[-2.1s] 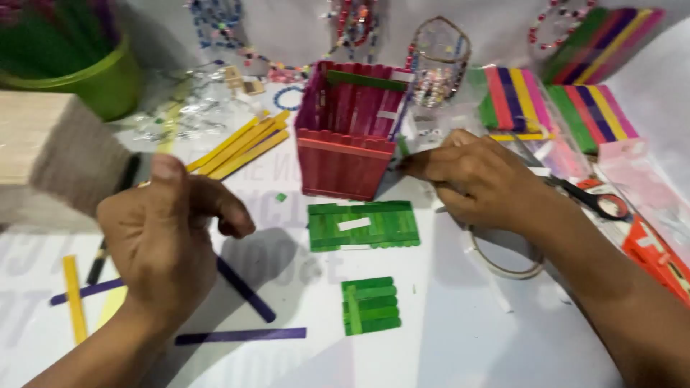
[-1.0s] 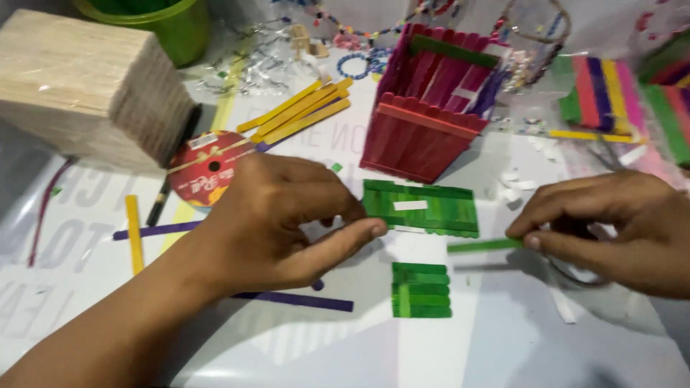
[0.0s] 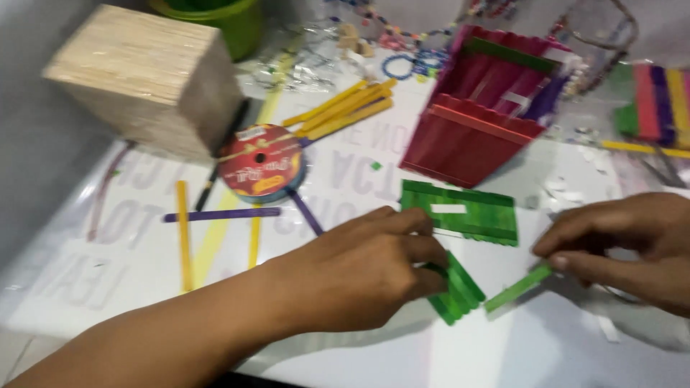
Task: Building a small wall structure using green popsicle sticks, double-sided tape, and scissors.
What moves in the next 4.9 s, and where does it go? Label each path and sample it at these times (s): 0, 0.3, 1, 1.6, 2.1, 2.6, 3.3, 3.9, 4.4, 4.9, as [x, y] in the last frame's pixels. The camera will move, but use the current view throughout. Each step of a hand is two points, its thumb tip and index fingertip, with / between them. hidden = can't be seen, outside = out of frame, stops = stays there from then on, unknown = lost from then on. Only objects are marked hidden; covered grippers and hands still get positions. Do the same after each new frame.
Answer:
long green popsicle stick: [520, 288] [480, 294] [473, 290] [468, 297] [469, 295] [477, 289] [484, 284] [476, 290] stops
left hand: [419, 282]/[430, 287] [442, 275]/[455, 278] [436, 276]/[446, 287] [447, 275]/[414, 288] [452, 284]/[423, 292] [463, 313]/[427, 294] [458, 301]/[464, 291] [440, 291]/[451, 292] [438, 291]/[452, 292] [433, 290]/[455, 291]
right hand: [551, 265]/[538, 251] [519, 273]/[503, 269] [492, 288]/[471, 285] [486, 296]/[475, 289] [487, 286]/[474, 288] [494, 280]/[476, 277] [500, 276]/[477, 274] [489, 285]/[479, 286] [489, 284]/[477, 282] [492, 280]/[477, 281]

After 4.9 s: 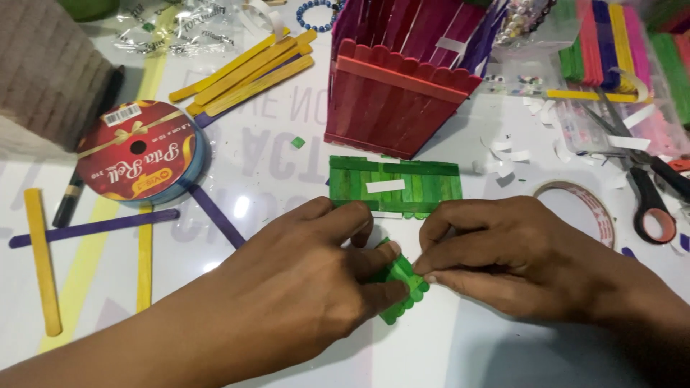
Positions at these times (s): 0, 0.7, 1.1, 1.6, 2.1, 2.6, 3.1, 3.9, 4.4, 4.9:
left hand: [367, 290]/[392, 287] [383, 293]/[393, 282] [402, 305]/[370, 297] [397, 312]/[399, 285] [400, 311]/[393, 291] [398, 310]/[388, 296] [398, 313]/[383, 300] [396, 314]/[388, 291] [398, 304]/[370, 303] [390, 313]/[408, 284]
right hand: [431, 269]/[416, 272] [433, 268]/[418, 271] [432, 269]/[426, 278] [433, 272]/[422, 281] [424, 283]/[420, 280] [425, 292]/[422, 284] [427, 285]/[414, 282] [436, 306]/[432, 313] [423, 294]/[420, 302] [439, 288]/[435, 287]

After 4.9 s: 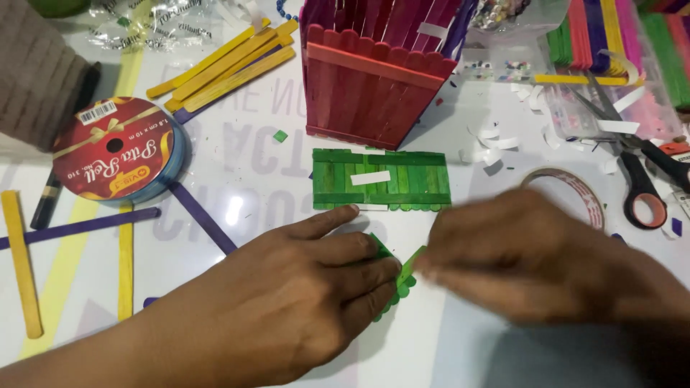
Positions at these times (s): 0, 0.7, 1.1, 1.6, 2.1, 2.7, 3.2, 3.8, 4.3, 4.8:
long green popsicle stick: [409, 269] [354, 294] [338, 295] [331, 295] [339, 293] [331, 297] [325, 300] [337, 297] [323, 299] [311, 301]
small green popsicle stick panel: [384, 278] [333, 294] [324, 301] [322, 299] [328, 296] [332, 303] [318, 285] stops
left hand: [373, 308]/[393, 278] [307, 310]/[337, 304] [302, 303]/[336, 298] [293, 312]/[298, 309] [296, 306]/[289, 306] [294, 297]/[291, 303] [79, 73]/[122, 50] [218, 142]/[210, 111] [294, 268]/[293, 244] [283, 266]/[284, 272]
right hand: [422, 281]/[418, 280] [413, 281]/[416, 278] [405, 296]/[396, 287] [355, 289]/[348, 310] [379, 309]/[381, 321] [369, 293]/[374, 299] [377, 297]/[348, 285] [381, 310]/[354, 266] [389, 311]/[335, 270] [362, 312]/[317, 280]

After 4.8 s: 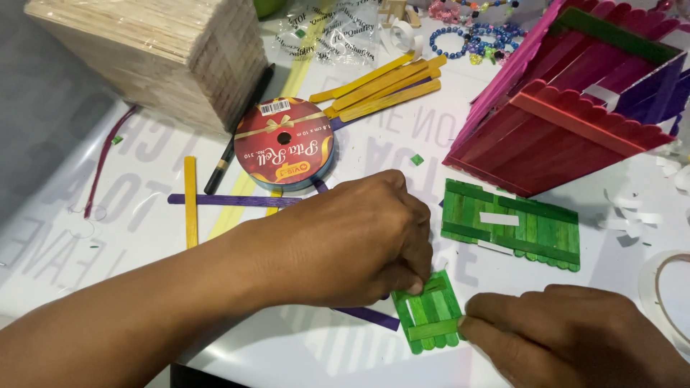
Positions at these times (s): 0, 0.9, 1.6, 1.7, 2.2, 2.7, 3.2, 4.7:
long green popsicle stick: [443, 328] [446, 326] [448, 328] [449, 327] [454, 324] [462, 331] [481, 336] hidden
small green popsicle stick panel: [429, 313] [427, 308] [428, 311] [429, 311] [437, 305] [446, 314] [461, 321] [457, 322]
short green popsicle stick: [406, 320] [406, 319] [408, 323] [407, 324] [405, 321] [403, 293] [422, 312] hidden
green stick crosspiece: [427, 287] [418, 284] [421, 286] [422, 286] [429, 282] [436, 290] [452, 297] [446, 296]
left hand: [412, 285]/[412, 291] [396, 277]/[432, 267] [400, 282]/[412, 283] [400, 282]/[406, 289] outside/[403, 251] [418, 329]/[383, 263] [423, 303]/[412, 301] [460, 349]/[411, 277]
right hand: [496, 353]/[457, 310] [489, 336]/[474, 324] [468, 356]/[450, 332] [469, 350]/[456, 328] [474, 344]/[462, 331] [471, 356]/[474, 307] [495, 357]/[491, 319] [486, 376]/[486, 298]

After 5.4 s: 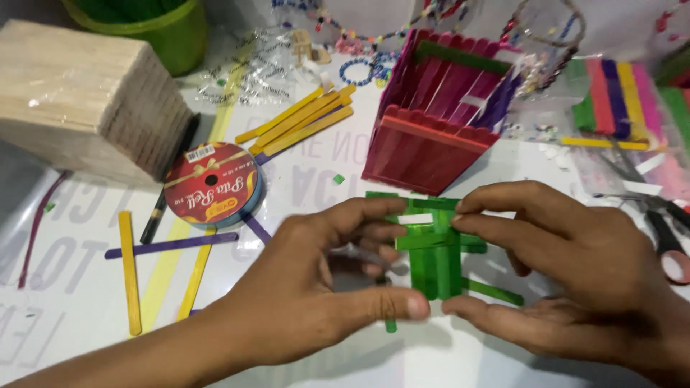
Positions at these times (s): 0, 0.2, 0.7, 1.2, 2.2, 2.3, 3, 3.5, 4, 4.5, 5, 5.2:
small green popsicle stick panel: [436, 259] [454, 237] [450, 242] [443, 245] [427, 297] [424, 300] [422, 267] [438, 250] [422, 235] [420, 231] stops
green stick crosspiece: [427, 241] [454, 212] [453, 217] [450, 226] hidden hidden [489, 338] [536, 268] [525, 241] [511, 245] [565, 231] [545, 224]
left hand: [421, 310]/[414, 211] [454, 278]/[443, 240] [465, 266]/[449, 282] [455, 272]/[448, 267] [451, 306]/[417, 340] [442, 312]/[399, 338] [434, 288]/[409, 329] [452, 264]/[452, 280] [439, 249]/[442, 262] [435, 250]/[437, 257] [431, 249]/[432, 261] [430, 250]/[427, 263]
right hand: [448, 305]/[457, 222] [454, 268]/[488, 203] [468, 283]/[492, 218] [480, 248]/[474, 242] [461, 286]/[457, 286] [461, 284]/[461, 299] [563, 307]/[574, 313] [544, 259]/[522, 255] [530, 250]/[511, 232] [516, 248]/[496, 237] [570, 237]/[553, 222] [549, 231]/[536, 217]

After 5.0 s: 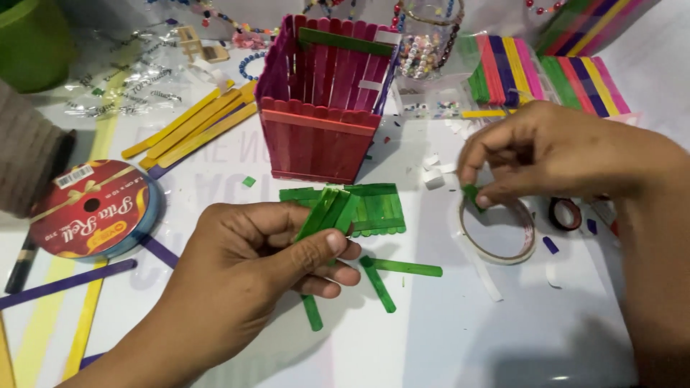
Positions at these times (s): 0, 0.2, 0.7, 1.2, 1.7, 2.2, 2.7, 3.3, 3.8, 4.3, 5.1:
small green popsicle stick panel: [327, 220] [327, 219] [335, 227] [353, 244] [360, 250] [369, 260] [388, 302] [390, 296] [363, 283] [377, 280] [380, 304]
short green popsicle stick: [310, 308] [310, 308] [310, 308] [310, 308] [310, 308] [310, 308] [310, 308] [337, 313] [333, 309] stops
green stick crosspiece: [471, 198] [455, 195] [457, 196] hidden hidden hidden [451, 197] stops
left hand: [341, 238]/[346, 250] [342, 239]/[342, 252] [348, 245]/[356, 254] [369, 267]/[378, 264] [376, 273]/[381, 283] [389, 302]/[367, 327] outside/[304, 381] [326, 371]/[336, 330] [316, 353]/[332, 329] [308, 364]/[330, 325] [307, 342]/[329, 321]
right hand: [479, 203]/[465, 192] [463, 201]/[451, 189] [464, 206]/[447, 146] [390, 243]/[378, 209] [374, 245]/[365, 234] [373, 257]/[374, 249] [374, 301]/[378, 307] [368, 291]/[364, 282] [363, 309]/[347, 288] [365, 310]/[354, 296] [344, 328]/[341, 297]

